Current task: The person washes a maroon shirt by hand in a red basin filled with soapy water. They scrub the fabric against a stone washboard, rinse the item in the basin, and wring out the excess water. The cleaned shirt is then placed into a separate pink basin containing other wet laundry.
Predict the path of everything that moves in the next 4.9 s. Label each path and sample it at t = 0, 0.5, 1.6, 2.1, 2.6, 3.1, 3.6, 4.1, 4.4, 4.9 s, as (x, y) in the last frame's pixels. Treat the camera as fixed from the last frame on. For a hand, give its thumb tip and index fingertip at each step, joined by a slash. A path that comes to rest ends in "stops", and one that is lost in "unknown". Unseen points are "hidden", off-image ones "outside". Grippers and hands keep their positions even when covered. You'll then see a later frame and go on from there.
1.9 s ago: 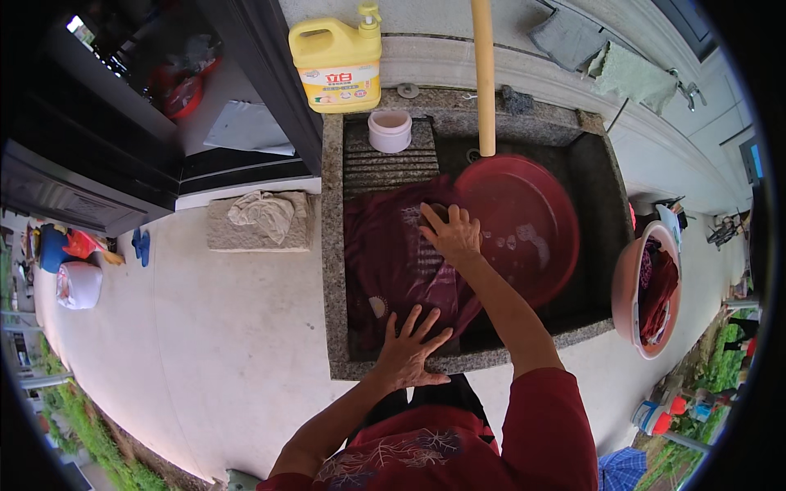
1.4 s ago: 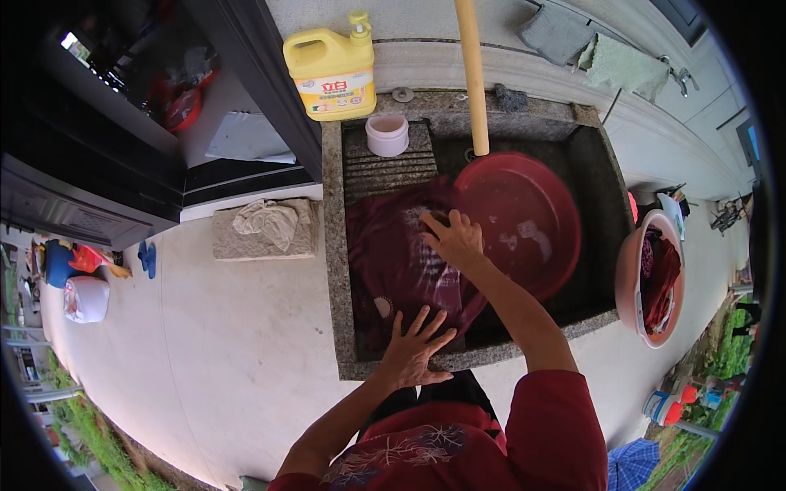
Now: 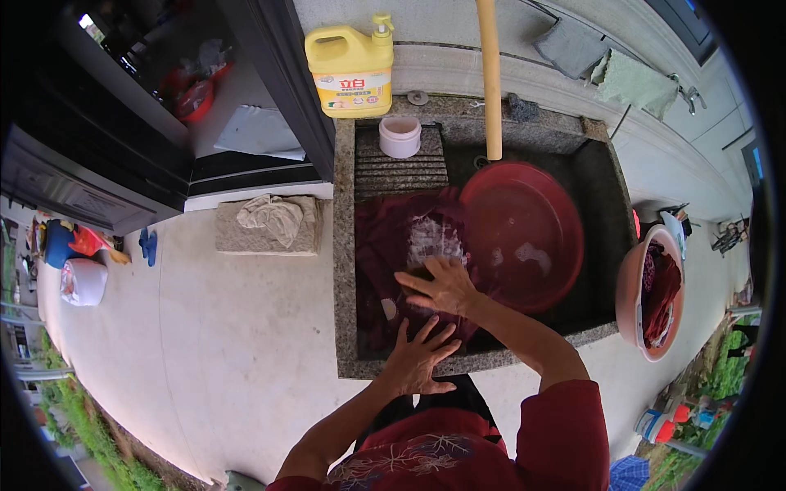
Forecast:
maroon shirt: (411, 258) (422, 270) (414, 263) (426, 268) (423, 269) (418, 267) (423, 271) (422, 271) (419, 273) (410, 260)
wooden scrub brush: (424, 274) (427, 216) (434, 297) (450, 232) (433, 218) (406, 207) (417, 226) (417, 226) (417, 226) (444, 288)
left hand: (453, 386)/(455, 340) (458, 388)/(461, 344) (431, 343)/(428, 340) (440, 341)/(437, 339) (441, 344)/(438, 342) (436, 340)/(433, 337) (433, 336)/(427, 326) (432, 327)/(424, 304) (434, 329)/(425, 306) (445, 363)/(437, 329)
right hand: (409, 292)/(398, 270) (411, 234)/(408, 211) (418, 309)/(409, 289) (438, 253)/(435, 231) (420, 238)/(418, 217) (388, 226)/(387, 202) (509, 238)/(496, 247) (529, 232)/(523, 235) (443, 236)/(437, 246) (400, 319)/(387, 288)

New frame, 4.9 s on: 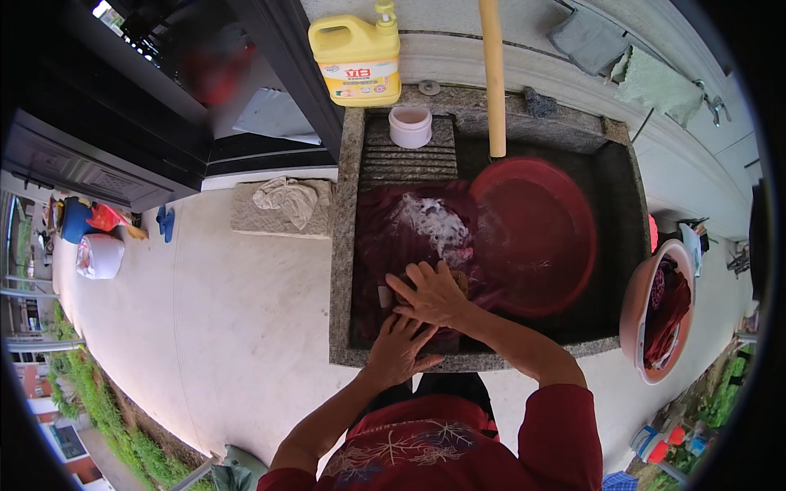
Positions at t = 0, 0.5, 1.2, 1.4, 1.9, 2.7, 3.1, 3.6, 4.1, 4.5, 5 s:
maroon shirt: (415, 252) (416, 247) (411, 272) (420, 272) (424, 263) stops
wooden scrub brush: (447, 284) (449, 275) (447, 242) (454, 242) (457, 214) (422, 217) (422, 217) (422, 217) (431, 209) (431, 185) (426, 186)
left hand: (440, 359)/(436, 324) (443, 370)/(443, 327) (442, 370)/(442, 325) (446, 373)/(449, 327) (449, 374)/(452, 326) (442, 370)/(442, 327) (441, 333)/(433, 298) (440, 330)/(435, 295) (438, 359)/(434, 321) (439, 378)/(437, 339) (442, 380)/(439, 341)
right hand: (399, 310)/(389, 278) (402, 280)/(399, 251) (397, 254)/(400, 228) (407, 251)/(407, 224) (413, 212)/(418, 189) (528, 226)/(525, 232) (490, 249)/(470, 267) (507, 238)/(492, 251) (409, 227)/(405, 195) (409, 204)/(410, 181) (406, 193)/(409, 171)

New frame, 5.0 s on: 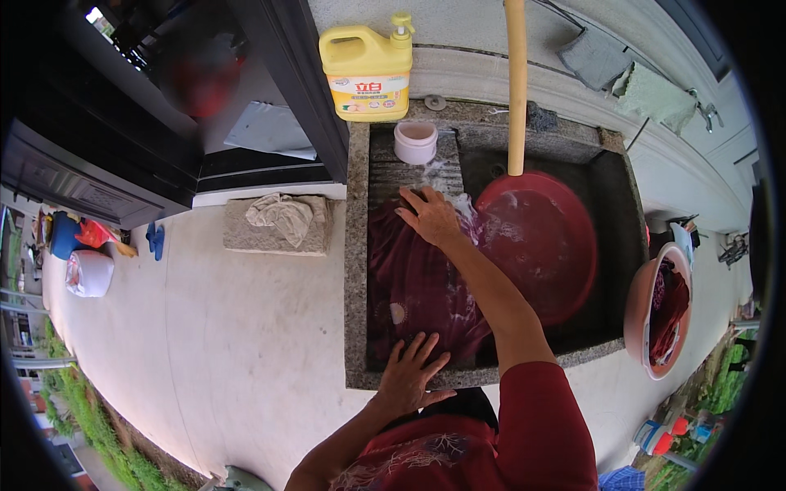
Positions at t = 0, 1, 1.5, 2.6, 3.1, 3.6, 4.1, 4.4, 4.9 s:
maroon shirt: (424, 280) (427, 271) (414, 278) (395, 280) (423, 271) (392, 292) (401, 291) (379, 284) (384, 279)
wooden scrub brush: (421, 203) (507, 266) (483, 215) (455, 300) (547, 268) (426, 247) (414, 228) (416, 287) (415, 304)
left hand: (454, 394)/(447, 356) (455, 337)/(456, 329) (372, 367)/(359, 366) (382, 342)/(385, 330) (427, 322)/(433, 303) (407, 345)/(407, 340) (421, 344)/(417, 338) (414, 348)/(409, 344) (417, 352)/(411, 346)
right hand: (401, 211)/(404, 189) (515, 245)/(504, 243) (476, 214)/(484, 195) (420, 309)/(409, 287) (537, 256)/(555, 252) (412, 272)/(410, 247) (397, 249)/(390, 225) (400, 314)/(388, 290) (400, 324)/(385, 300)

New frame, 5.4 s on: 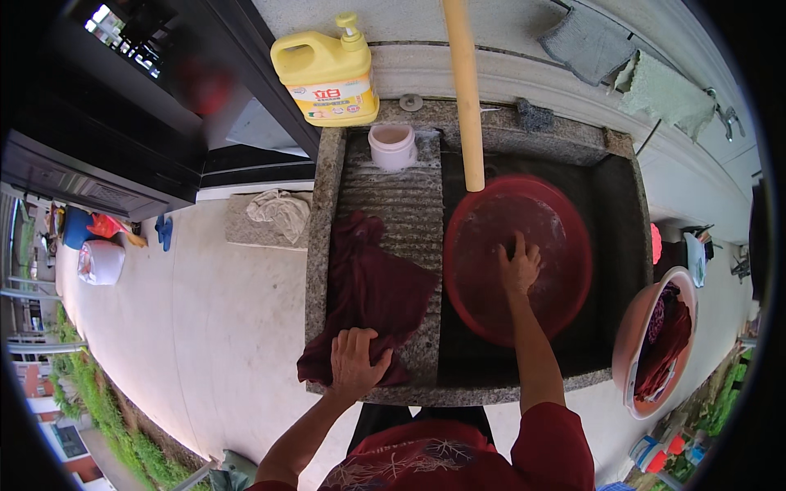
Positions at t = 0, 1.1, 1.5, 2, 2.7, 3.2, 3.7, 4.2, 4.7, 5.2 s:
maroon shirt: (372, 295) (370, 320) (379, 303) (380, 301) (383, 315) (386, 311) (394, 287) (387, 284) (395, 295) (389, 300)
wooden scrub brush: (513, 249) (383, 286) (410, 234) (502, 227) (411, 256) (412, 240) (462, 227) (473, 269) (417, 215) (386, 243)
left hand: (388, 350)/(374, 339) (428, 384)/(428, 377) (413, 364)/(399, 357) (443, 386)/(431, 377) (396, 374)/(402, 355) (404, 381)/(410, 371) (405, 372)/(396, 352) (414, 371)/(414, 354) (422, 385)/(420, 359) (419, 386)/(423, 362)
right hand: (501, 250)/(518, 232) (371, 320)/(354, 299) (373, 244)/(363, 232) (498, 213)/(508, 194) (363, 260)/(352, 253) (379, 247)/(359, 228) (459, 203)/(478, 179) (471, 252)/(469, 234) (401, 227)/(399, 208) (378, 272)/(366, 253)

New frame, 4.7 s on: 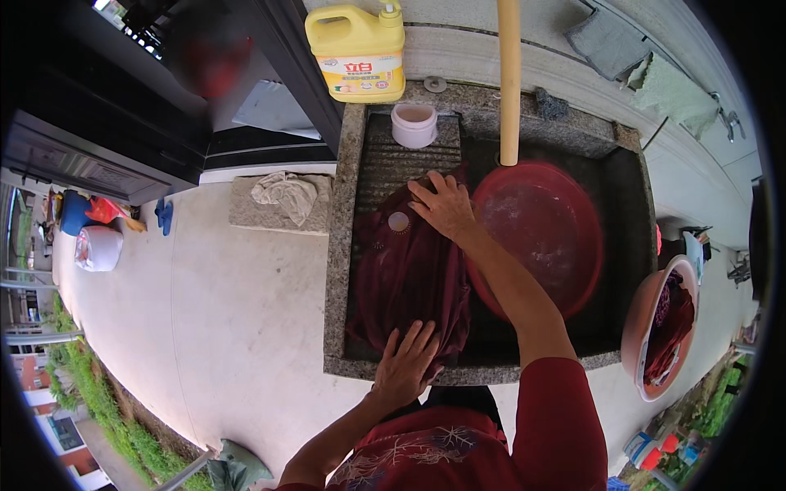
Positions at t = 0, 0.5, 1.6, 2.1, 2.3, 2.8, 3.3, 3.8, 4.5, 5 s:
maroon shirt: (411, 273) (405, 278) (400, 262) (416, 230) (416, 258) (419, 269) (429, 263) (429, 280) (417, 278) (429, 323)
wooden scrub brush: (432, 193) (396, 221) (446, 210) (466, 184) (507, 233) (451, 221) (426, 191) (426, 233) (435, 205) hidden
left hand: (440, 365)/(438, 338) (436, 366)/(441, 341) (375, 334)/(352, 312) (392, 342)/(381, 314) (416, 346)/(399, 322) (415, 325)/(402, 305) (417, 346)/(414, 324) (414, 341)/(417, 319) (384, 329)/(383, 312) (422, 336)/(417, 316)
right hand: (415, 205)/(414, 186) (392, 250)/(381, 230) (414, 200)/(409, 184) (444, 157)/(446, 152) (495, 206)/(503, 191) (428, 235)/(437, 213) (405, 206)/(410, 186) (397, 249)/(397, 227) (432, 228)/(426, 223) (486, 213)/(487, 205)

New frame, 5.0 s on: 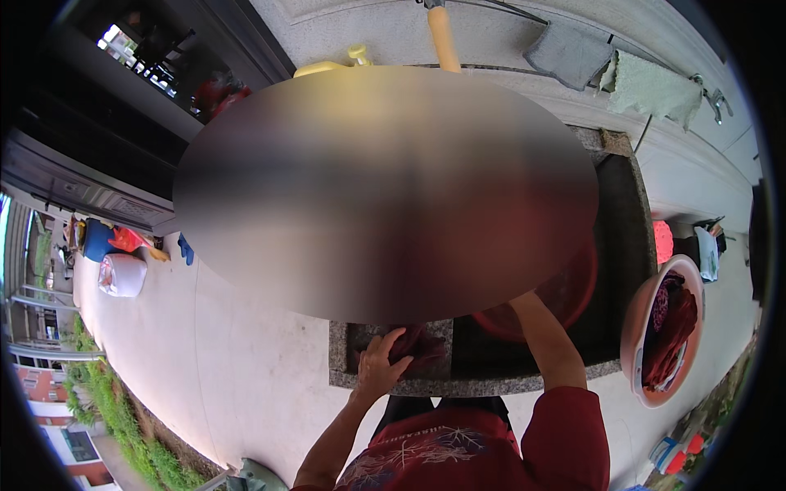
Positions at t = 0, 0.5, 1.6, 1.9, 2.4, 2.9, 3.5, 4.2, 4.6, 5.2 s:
maroon shirt: (415, 341) (414, 357) (394, 280) (413, 309) (417, 304) (384, 307) (393, 305) (400, 287) (398, 285) (393, 312)
wooden scrub brush: hidden hidden (401, 304) (410, 237) (412, 215) (393, 194) stops
left hand: (410, 353)/(404, 335) (408, 337)/(409, 318) (429, 383)/(440, 370) (434, 390)/(444, 373) (432, 393)/(440, 371) (359, 312)/(350, 302) (388, 298)/(378, 293) (399, 248)/(387, 237) (398, 241)/(385, 234) (398, 306)/(392, 293)
right hand: (462, 236)/(462, 229) (463, 253)/(463, 240) (373, 333)/(366, 309) (373, 241)/(380, 221) (375, 229)/(376, 206) (403, 267)/(413, 258) (395, 294)/(403, 295) (408, 238)/(415, 240) (406, 237)/(413, 245) (395, 303)/(405, 305)

